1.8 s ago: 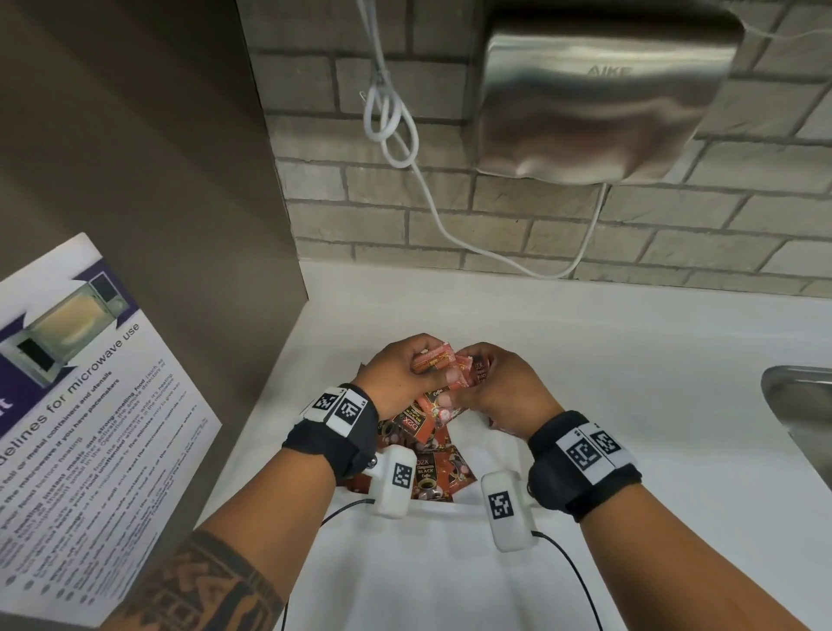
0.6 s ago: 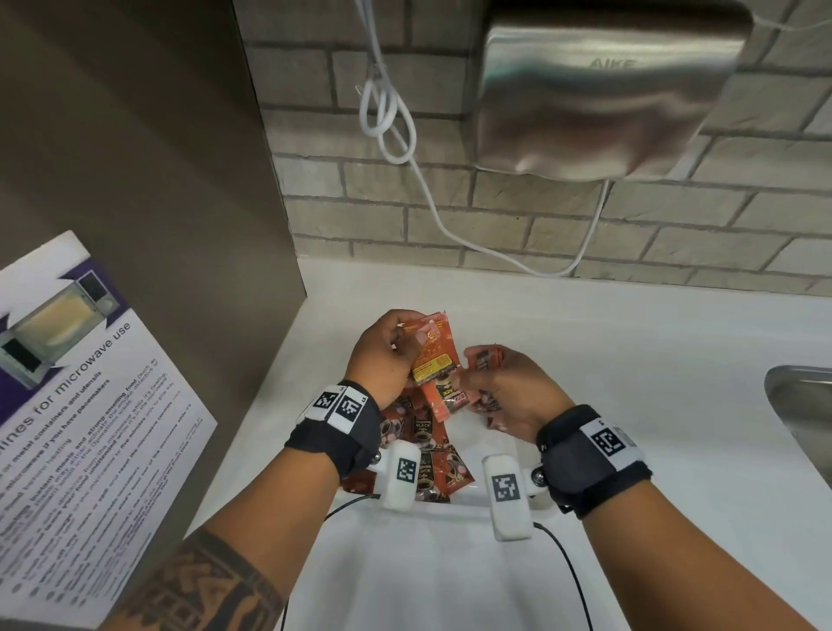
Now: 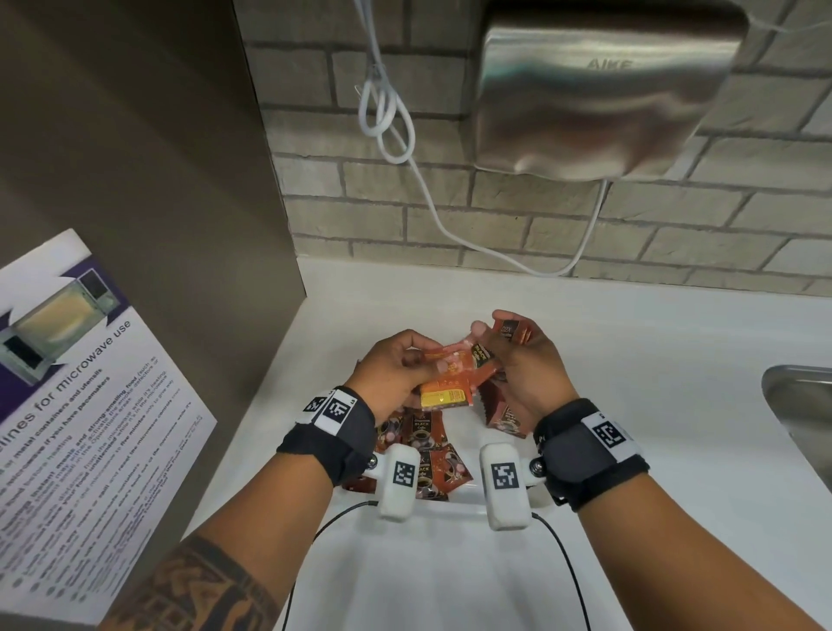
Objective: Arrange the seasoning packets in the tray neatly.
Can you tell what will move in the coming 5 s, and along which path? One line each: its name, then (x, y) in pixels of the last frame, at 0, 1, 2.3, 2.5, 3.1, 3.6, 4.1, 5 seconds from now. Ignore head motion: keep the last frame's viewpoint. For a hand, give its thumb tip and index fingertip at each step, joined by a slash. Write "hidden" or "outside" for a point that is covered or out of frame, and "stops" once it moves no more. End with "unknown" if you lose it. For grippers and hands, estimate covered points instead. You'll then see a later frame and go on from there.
stack of orange seasoning packets: (511, 330) (508, 339) (488, 345) (490, 346) (482, 343) (481, 346) (515, 339) (480, 387)
orange seasoning packet with yellow label: (450, 376) (445, 357) (434, 365) (439, 364) (439, 354) (448, 362) (450, 364) hidden
left hand: (447, 364)/(440, 354) (423, 333)/(416, 343) (439, 338)/(440, 341) (446, 341)/(445, 341) (437, 341)/(445, 337) (442, 349)/(454, 336) (446, 368)/(450, 358) (479, 404)/(517, 341)
right hand: (475, 329)/(489, 317) (468, 353)/(474, 326) (449, 368)/(457, 329) (449, 365)/(458, 333) (444, 365)/(453, 318) (448, 370)/(459, 329) (475, 329)/(483, 324) (458, 371)/(448, 357)

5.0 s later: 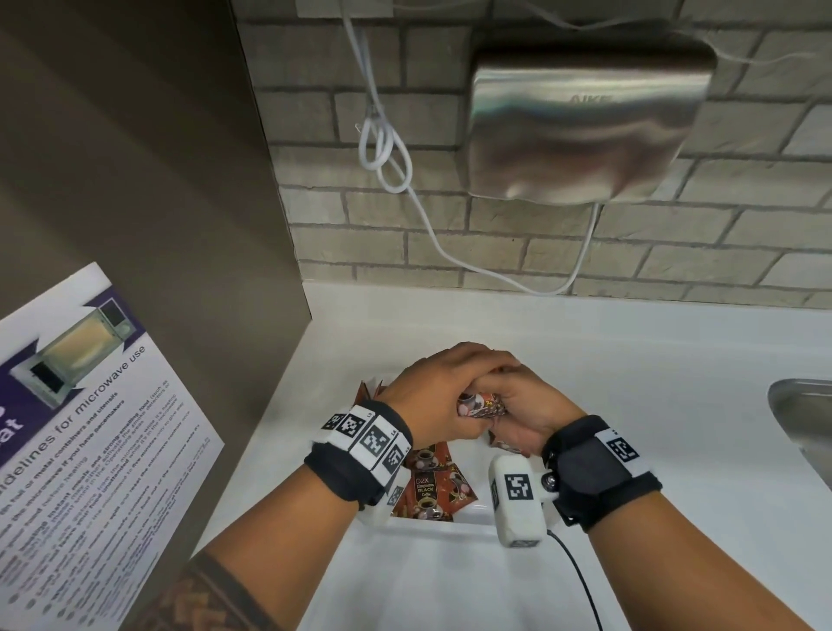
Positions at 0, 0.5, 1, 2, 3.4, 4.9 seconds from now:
stack of orange seasoning packets: (480, 405) (470, 360) (452, 365) (475, 375) (502, 462) (503, 458)
left hand: (480, 422)/(514, 359) (493, 405)/(465, 296) (477, 350)/(483, 329) (493, 404)/(495, 373) (496, 483)/(506, 467) (501, 480)/(499, 476)
right hand: (458, 390)/(448, 376) (467, 366)/(464, 372) (464, 364)/(471, 355) (495, 358)/(498, 358) (536, 436)/(525, 426) (534, 427)/(525, 432)

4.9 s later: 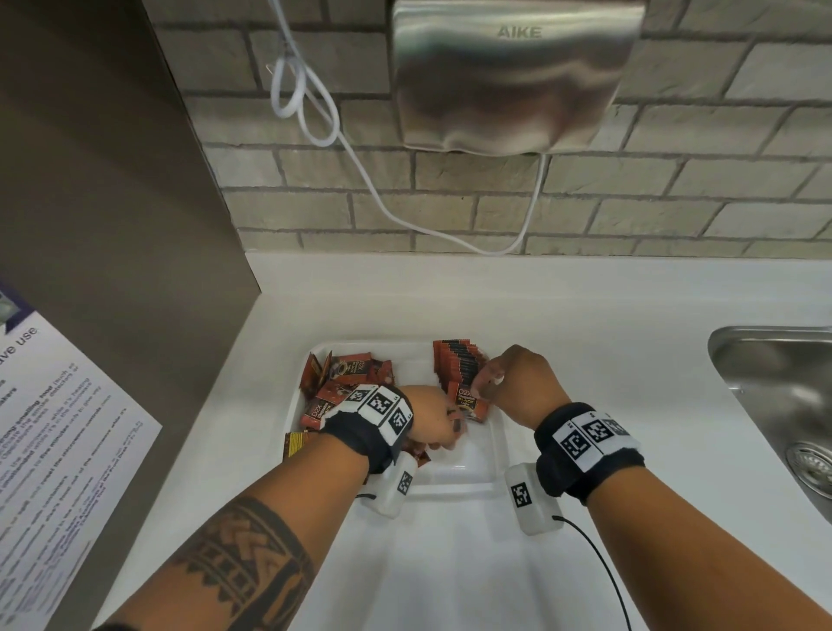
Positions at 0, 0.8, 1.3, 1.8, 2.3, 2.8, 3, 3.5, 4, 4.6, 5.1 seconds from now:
stack of orange seasoning packets: (454, 419) (462, 425) (460, 427) (462, 430) (461, 432) (461, 431) (460, 429) (444, 409) (433, 387) (450, 420) (463, 428)
orange and black seasoning packet: hidden hidden hidden hidden hidden hidden hidden hidden (454, 388) (468, 407) (475, 413)
left hand: (451, 441)/(451, 436) (463, 441)/(456, 439) (462, 443)/(460, 436) (463, 447)/(464, 442) (460, 449)/(461, 441) (461, 445)/(460, 437) (463, 445)/(460, 437) (451, 430)/(463, 422) (456, 416)/(463, 387) (453, 447)/(440, 436) (466, 449)/(448, 448)
right hand: (482, 387)/(474, 393) (484, 401)/(474, 394) (481, 403)/(473, 392) (484, 406)/(476, 395) (487, 403)/(478, 394) (486, 398)/(476, 393) (485, 397)/(476, 391) (478, 392)/(481, 389) (465, 375)/(465, 372) (486, 393)/(477, 393) (485, 406)/(476, 399)

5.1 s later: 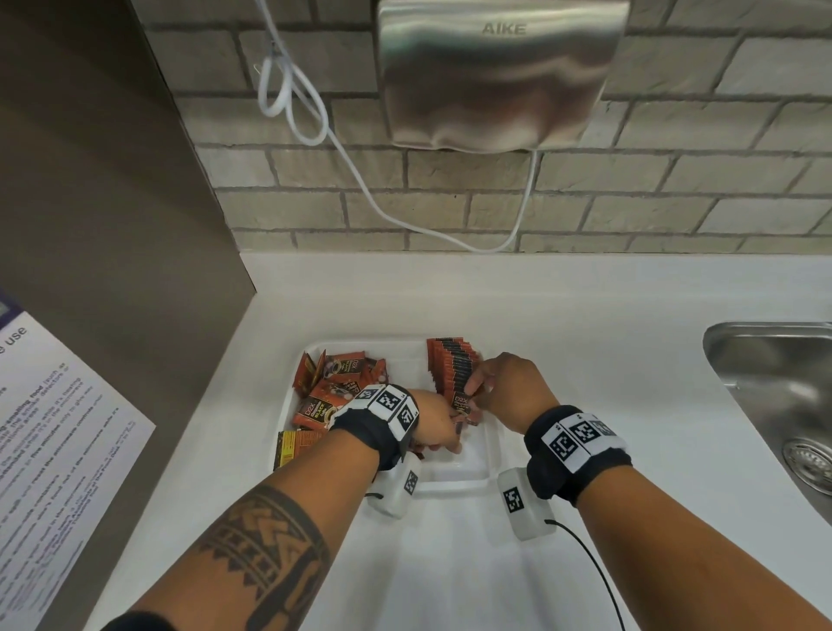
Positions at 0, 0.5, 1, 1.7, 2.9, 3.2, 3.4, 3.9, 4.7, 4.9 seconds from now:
stack of orange seasoning packets: (456, 425) (455, 426) (440, 397) (444, 426) (456, 426) (452, 429) (455, 426) (455, 427) (443, 400) (434, 392)
orange and black seasoning packet: hidden hidden (445, 392) (460, 406) (468, 412) hidden hidden hidden hidden hidden
left hand: (459, 447)/(441, 445) (449, 442)/(444, 444) (464, 413)/(459, 407) (440, 446)/(435, 442) (454, 450)/(446, 452) (448, 449)/(443, 448) (448, 449)/(445, 451) (448, 449)/(446, 452) (462, 424)/(451, 418) (455, 420)/(454, 411)
right hand: (478, 404)/(469, 397) (478, 399)/(472, 389) (464, 392)/(460, 385) (478, 392)/(473, 395) (476, 408)/(472, 396) (477, 404)/(473, 392) (481, 405)/(471, 395) (478, 408)/(470, 397) (458, 399)/(461, 386) (467, 383)/(470, 379)

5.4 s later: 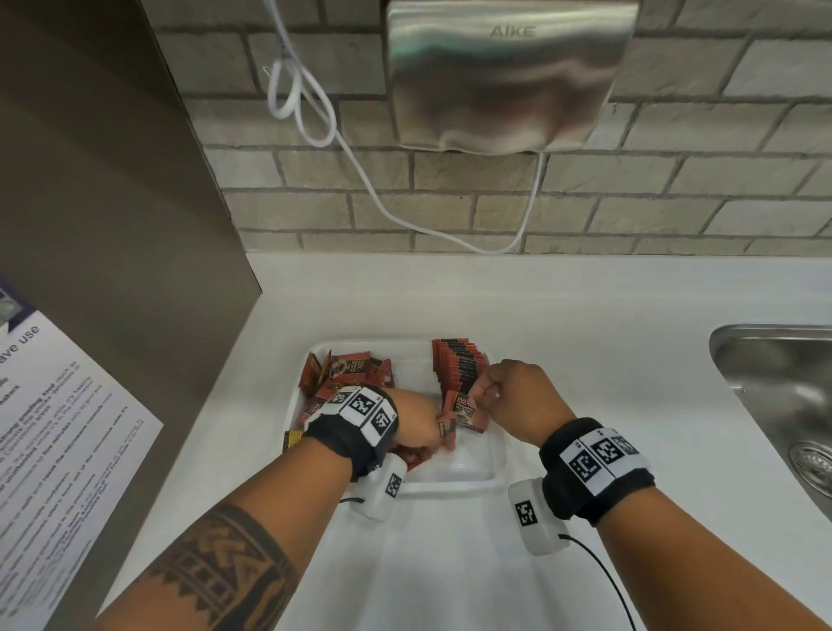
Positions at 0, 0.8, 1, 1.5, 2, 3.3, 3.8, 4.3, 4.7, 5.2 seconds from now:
stack of orange seasoning packets: (446, 428) (464, 428) (462, 428) (461, 427) (463, 430) (463, 428) (456, 422) (462, 421) (461, 426) (463, 430)
left hand: (435, 446)/(437, 454) (453, 446)/(451, 450) (455, 448)/(453, 452) (453, 448)/(452, 452) (455, 454)/(452, 459) (459, 453)/(456, 456) (452, 445)/(452, 446) (460, 451)/(458, 450) stops

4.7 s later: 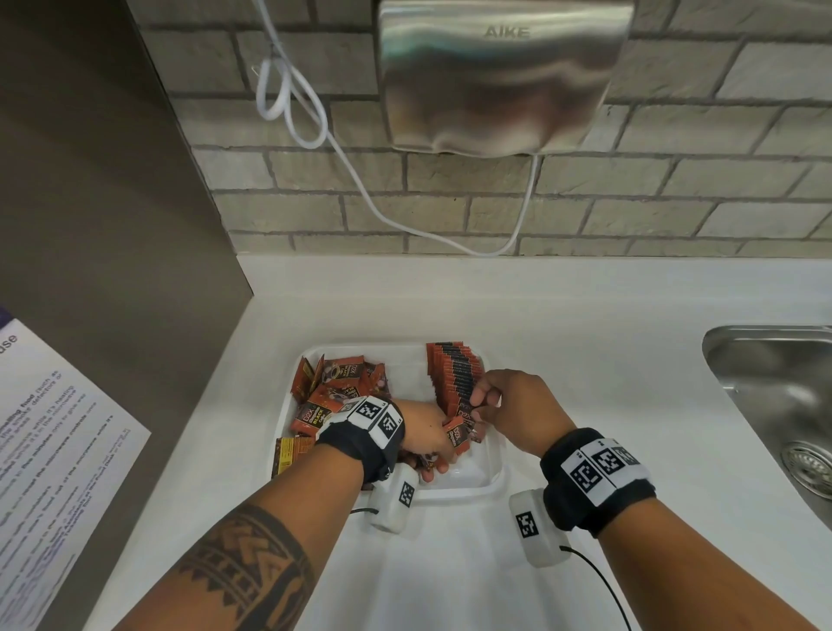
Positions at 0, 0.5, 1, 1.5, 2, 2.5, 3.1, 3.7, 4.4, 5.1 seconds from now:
stack of orange seasoning packets: (456, 432) (458, 435) (458, 435) (458, 439) (438, 403) (429, 431) (459, 442) (447, 418) (450, 409) (461, 425)
orange and black seasoning packet: hidden hidden hidden hidden (453, 405) (461, 418) (470, 425) hidden hidden hidden
left hand: (453, 458)/(454, 458) (452, 463)/(454, 458) (450, 465)/(452, 460) (448, 465)/(451, 461) (464, 429)/(473, 417) (432, 453)/(414, 458) (465, 462)/(453, 462) (445, 449)/(466, 451) (467, 446)/(459, 421) (465, 460)/(464, 443)
right hand: (484, 412)/(475, 407) (487, 408)/(474, 405) (481, 416)/(472, 408) (484, 410)/(471, 407) (467, 403)/(469, 402) (488, 402)/(476, 412) (479, 415)/(473, 411) (462, 408)/(467, 408) (466, 397)/(468, 400) (481, 416)/(474, 417)

